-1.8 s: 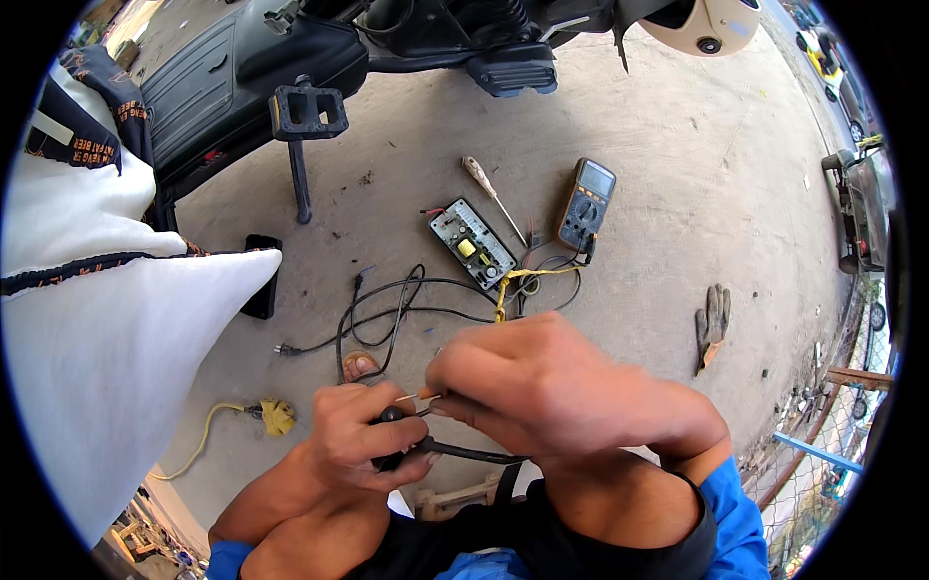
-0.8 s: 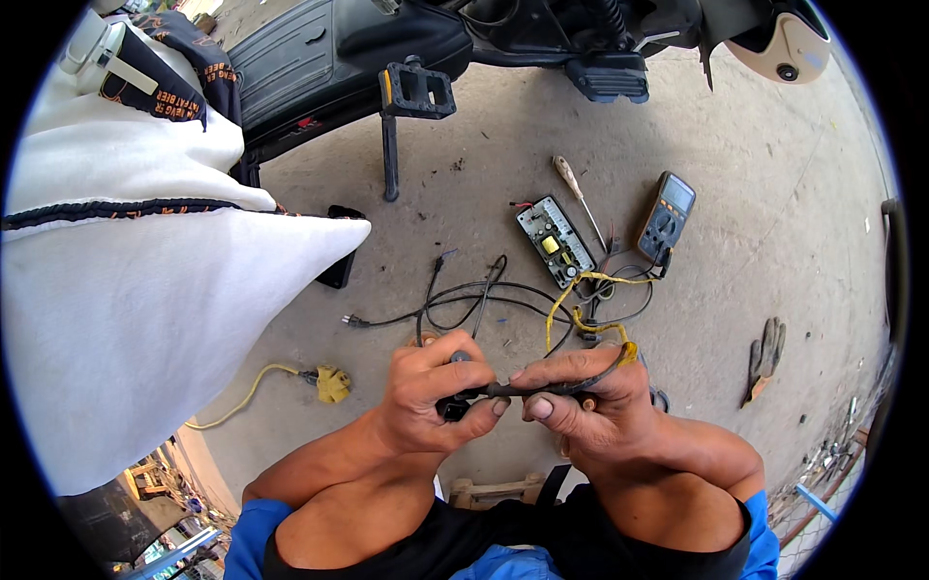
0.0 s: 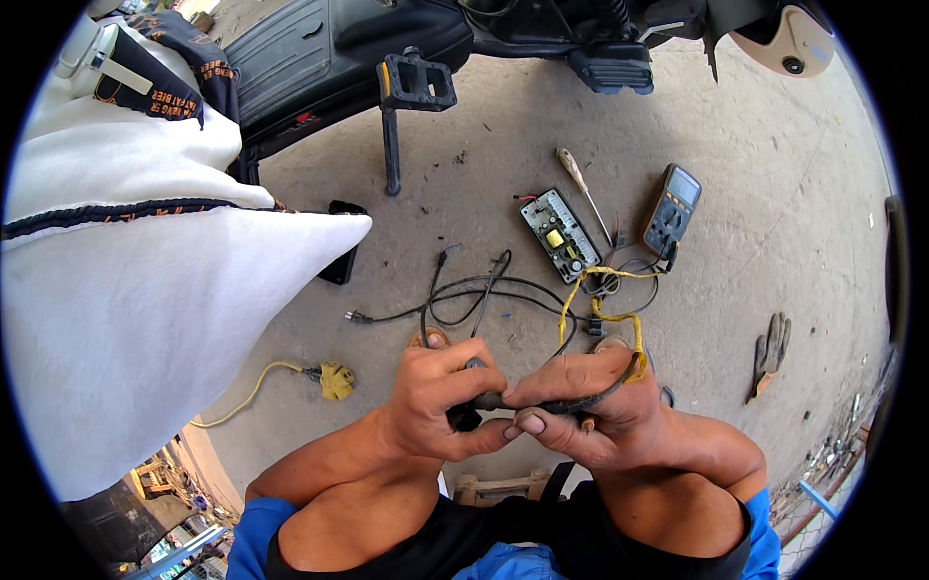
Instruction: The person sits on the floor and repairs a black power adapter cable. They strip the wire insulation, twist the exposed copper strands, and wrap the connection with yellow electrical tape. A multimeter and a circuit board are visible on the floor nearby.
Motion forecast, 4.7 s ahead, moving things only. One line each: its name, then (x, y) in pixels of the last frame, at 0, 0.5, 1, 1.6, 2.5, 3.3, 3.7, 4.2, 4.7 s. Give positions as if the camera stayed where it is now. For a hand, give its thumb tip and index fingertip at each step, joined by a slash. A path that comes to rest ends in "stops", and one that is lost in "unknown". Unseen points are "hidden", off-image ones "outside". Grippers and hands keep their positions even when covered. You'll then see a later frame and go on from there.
black power cable connectors: (466, 406) (469, 418) (466, 411) (458, 405) (434, 402) (459, 408) (457, 408) stops
black multimeter probe: (523, 403) (513, 448) (507, 437) (482, 433) (452, 460) (479, 473) (482, 474) (480, 473) (464, 464)
red-orange multimeter probe: (586, 425) (569, 486) (574, 489) (543, 507) (611, 474) (498, 369) (478, 374) (476, 379) (463, 379)
left hand: (513, 423)/(497, 395) (502, 437)/(491, 408) (501, 411)/(494, 386) (502, 416)/(486, 375) (477, 414)/(464, 385) (502, 430)/(488, 395) (504, 433)/(487, 397) (502, 433)/(482, 399) (502, 424)/(496, 380)
right hand: (521, 427)/(515, 399) (520, 471)/(502, 446) (521, 470)/(500, 439) (530, 470)/(488, 443) (588, 505)/(560, 483) (535, 383)/(492, 319) (508, 403)/(480, 328) (506, 411)/(482, 340) (497, 406)/(476, 339)

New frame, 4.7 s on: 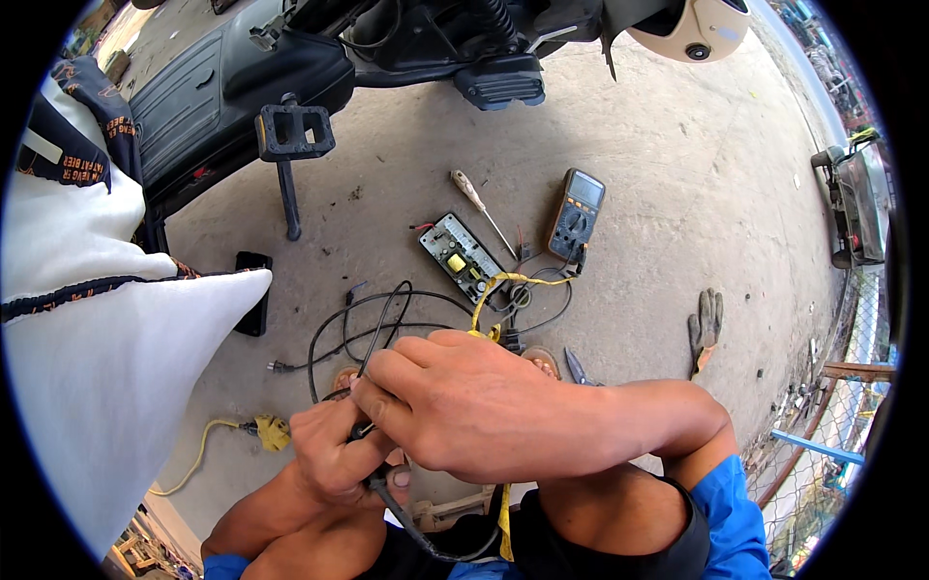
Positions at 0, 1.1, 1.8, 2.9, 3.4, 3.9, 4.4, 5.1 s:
black power cable connectors: (367, 449) (375, 448) (363, 446) (375, 445) (365, 443) (366, 442) (360, 429) (372, 413)
black multimeter probe: (393, 505) (412, 509) (393, 508) (415, 507) (395, 503) (397, 503) (397, 479) (411, 432)
red-orange multimeter probe: (369, 428) (382, 422) (364, 426) (381, 422) (369, 424) (370, 422) (518, 302) (461, 451)
left hand: (421, 462)/(406, 420) (417, 462)/(397, 434) (421, 460)/(397, 422) (421, 462)/(401, 432) (419, 457)/(400, 421) (419, 455)/(397, 426) (399, 435)/(381, 415) (402, 402)/(389, 394)
right hand: (408, 448)/(373, 387) (414, 458)/(382, 381) (411, 438)/(371, 386) (421, 457)/(385, 387) (412, 436)/(371, 383) (414, 434)/(368, 382) (502, 329)/(482, 281) (416, 484)/(384, 409)

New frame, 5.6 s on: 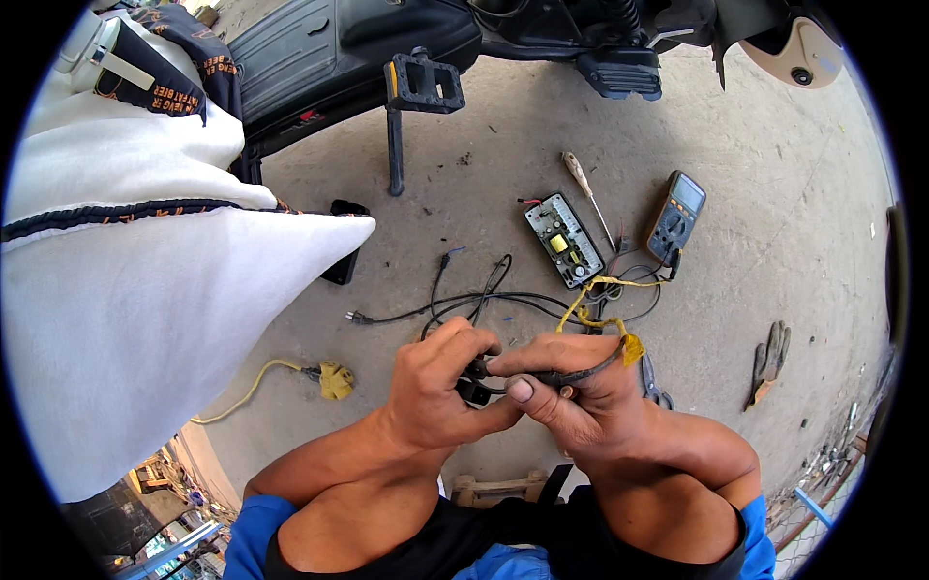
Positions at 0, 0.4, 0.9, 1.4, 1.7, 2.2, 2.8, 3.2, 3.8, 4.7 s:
black power cable connectors: (473, 381) (466, 375) (461, 387) (480, 399) (488, 404) (505, 390) (508, 391) (509, 394) (508, 391) (495, 380)
black multimeter probe: (530, 378) (555, 355) (552, 356) (541, 349) (545, 336) (545, 340) (550, 341) (549, 345) stops
red-orange multimeter probe: (568, 391) (621, 373) hidden hidden hidden hidden hidden hidden hidden hidden
left hand: (521, 392)/(496, 354) (516, 380)/(497, 350) (500, 381)/(509, 365) (504, 397)/(538, 364) (504, 409)/(543, 370) (520, 389)/(551, 354) (527, 387)/(555, 358) (530, 389)/(555, 363) (531, 389)/(559, 362) (535, 380)/(533, 364)
right hand: (509, 396)/(502, 372) (564, 365)/(546, 350) (522, 373)/(527, 364) (519, 362)/(511, 347) (519, 348)/(507, 337) (514, 358)/(498, 350) (518, 357)/(506, 353) (523, 360)/(515, 357) (518, 359)/(507, 355) (513, 362)/(498, 347)

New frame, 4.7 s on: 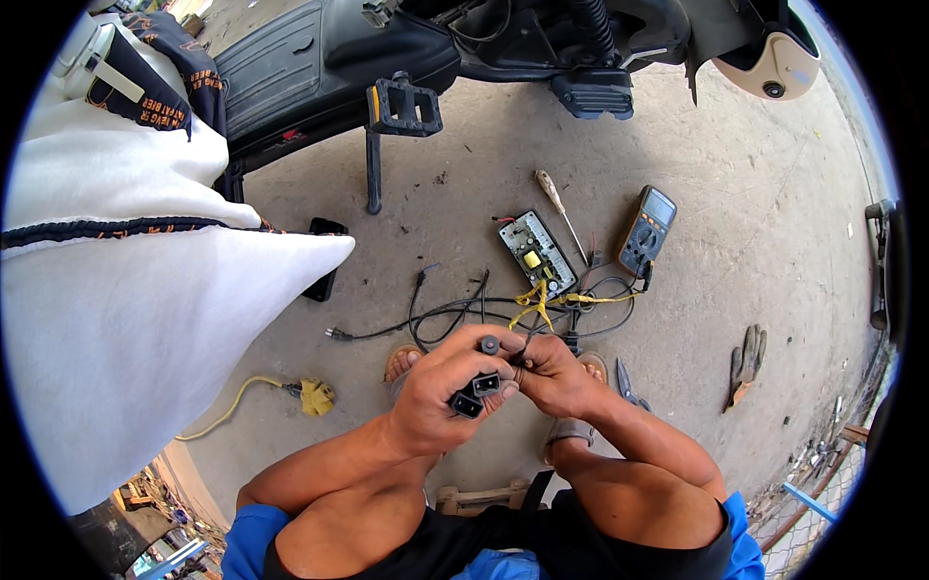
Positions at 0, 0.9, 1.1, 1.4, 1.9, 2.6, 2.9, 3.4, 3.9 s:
black power cable connectors: (475, 391) (466, 395) (462, 398) (452, 400) (448, 397) stops
black multimeter probe: (521, 358) (517, 362) (513, 366) (519, 367) (534, 356) (523, 356) (518, 357) (512, 352) (559, 351)
left hand: (513, 390)/(510, 375) (508, 388)/(488, 380) (511, 390)/(483, 387) (503, 383)/(472, 384) (503, 391)/(470, 384) (505, 390)/(469, 384) (505, 393)/(467, 383) (502, 388)/(461, 380) (505, 408)/(467, 383)
right hand: (491, 374)/(476, 360) (489, 378)/(484, 371) (489, 382)/(485, 374) (491, 382)/(477, 363) (504, 373)/(501, 357) (507, 372)/(505, 358) (503, 375)/(503, 361) (511, 356)/(509, 354) (562, 351)/(558, 336)

